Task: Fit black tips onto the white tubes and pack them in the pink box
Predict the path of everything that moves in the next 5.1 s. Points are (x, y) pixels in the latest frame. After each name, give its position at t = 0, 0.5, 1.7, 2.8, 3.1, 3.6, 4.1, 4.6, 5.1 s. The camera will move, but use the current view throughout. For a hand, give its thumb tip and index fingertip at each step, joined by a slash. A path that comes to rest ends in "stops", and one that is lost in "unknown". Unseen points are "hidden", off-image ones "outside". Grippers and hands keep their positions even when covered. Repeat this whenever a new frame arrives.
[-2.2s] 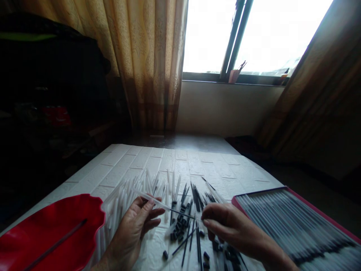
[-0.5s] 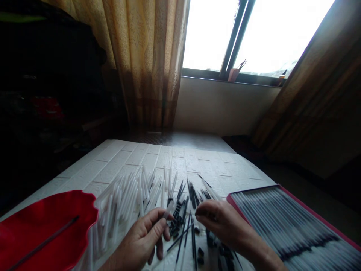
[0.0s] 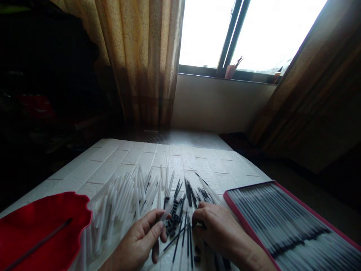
translucent white pen tube: (164, 218) (170, 220) (170, 222) (169, 224) (171, 226) (171, 229) (171, 227) (172, 232) (172, 227)
small black pen tip: (196, 223) (186, 201) (179, 212) (178, 218) (179, 218) (179, 220) stops
left hand: (166, 222)/(170, 221) (167, 228)/(171, 225) (169, 230)/(174, 229) (167, 232)/(176, 231) (167, 235)/(173, 241) (168, 238)/(172, 250) (167, 235)/(174, 240) (168, 240)/(171, 249) (167, 235)/(171, 244)
right hand: (200, 228)/(196, 232) (188, 212)/(184, 207) (179, 211)/(178, 211) (179, 218)/(177, 221) (179, 216)/(180, 227) (178, 213)/(189, 236) (181, 224)/(179, 226) (177, 217)/(195, 234) (182, 225)/(180, 226)

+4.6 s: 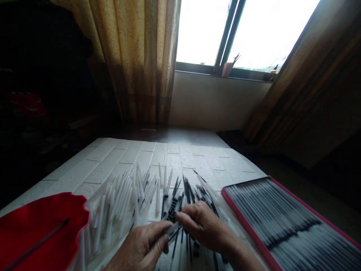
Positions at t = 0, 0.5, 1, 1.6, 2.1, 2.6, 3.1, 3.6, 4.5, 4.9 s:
translucent white pen tube: (171, 229) (171, 224) (171, 229) (171, 225) (171, 229) (171, 225) (171, 227) (171, 225) (170, 226) (171, 220)
small black pen tip: (179, 218) (179, 218) (179, 219) (179, 219) (179, 219) (179, 219) (179, 219) (179, 219) (185, 211) (188, 207)
left hand: (167, 237)/(171, 245) (166, 232)/(171, 240) (167, 237)/(170, 247) (167, 233)/(172, 239) (167, 236)/(172, 243) (166, 232)/(172, 238) (168, 235)/(171, 244) (166, 233)/(171, 241) (168, 232)/(173, 236) (167, 232)/(175, 227)
right hand: (176, 214)/(194, 230) (181, 221)/(179, 223) (178, 216)/(194, 230) (182, 220)/(179, 223) (177, 214)/(193, 228) (181, 221)/(176, 221) (179, 216)/(185, 230) (180, 219)/(178, 221) (180, 216)/(179, 222) (187, 206)/(187, 214)

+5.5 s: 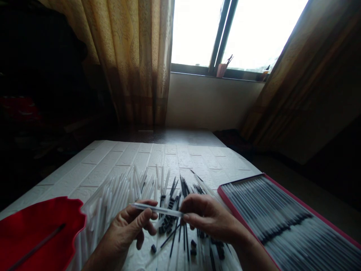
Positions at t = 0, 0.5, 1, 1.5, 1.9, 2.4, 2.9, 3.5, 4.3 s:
translucent white pen tube: (158, 210) (157, 207) (167, 216) (166, 215) (166, 218) (167, 220) (168, 222) (169, 226) (169, 225)
clear pen cap: hidden hidden hidden hidden hidden (188, 207) (186, 211) (181, 219) (180, 219)
left hand: (154, 209)/(156, 206) (156, 213)/(157, 226) (167, 225)/(167, 238) (166, 223)/(167, 234) (166, 225)/(167, 236) (164, 228)/(167, 234) (162, 231)/(167, 234) (165, 234)/(171, 240) (163, 232)/(168, 243)
right hand: (183, 219)/(180, 218) (198, 200)/(198, 207) (211, 221)/(198, 215) (203, 215)/(193, 212) (197, 224)/(191, 225) (191, 207)/(187, 210) (189, 211)/(183, 214) (183, 221)/(178, 219) (179, 219)/(186, 234)

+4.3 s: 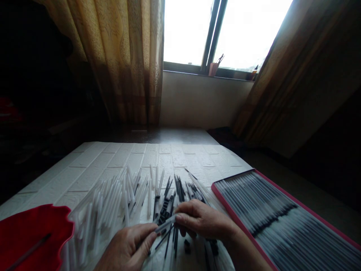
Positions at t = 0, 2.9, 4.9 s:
translucent white pen tube: (163, 227) (250, 198) hidden
left hand: (157, 234)/(162, 244) (156, 231)/(163, 224) (121, 186)/(117, 180)
right hand: (173, 219)/(180, 234) (237, 191)/(233, 191) (197, 197)/(190, 199)

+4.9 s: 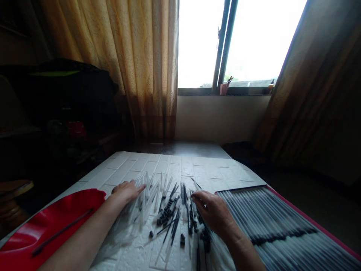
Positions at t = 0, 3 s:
left hand: (138, 184)/(136, 179) (153, 224)/(160, 207)
right hand: (195, 198)/(190, 200) (197, 250)/(191, 249)

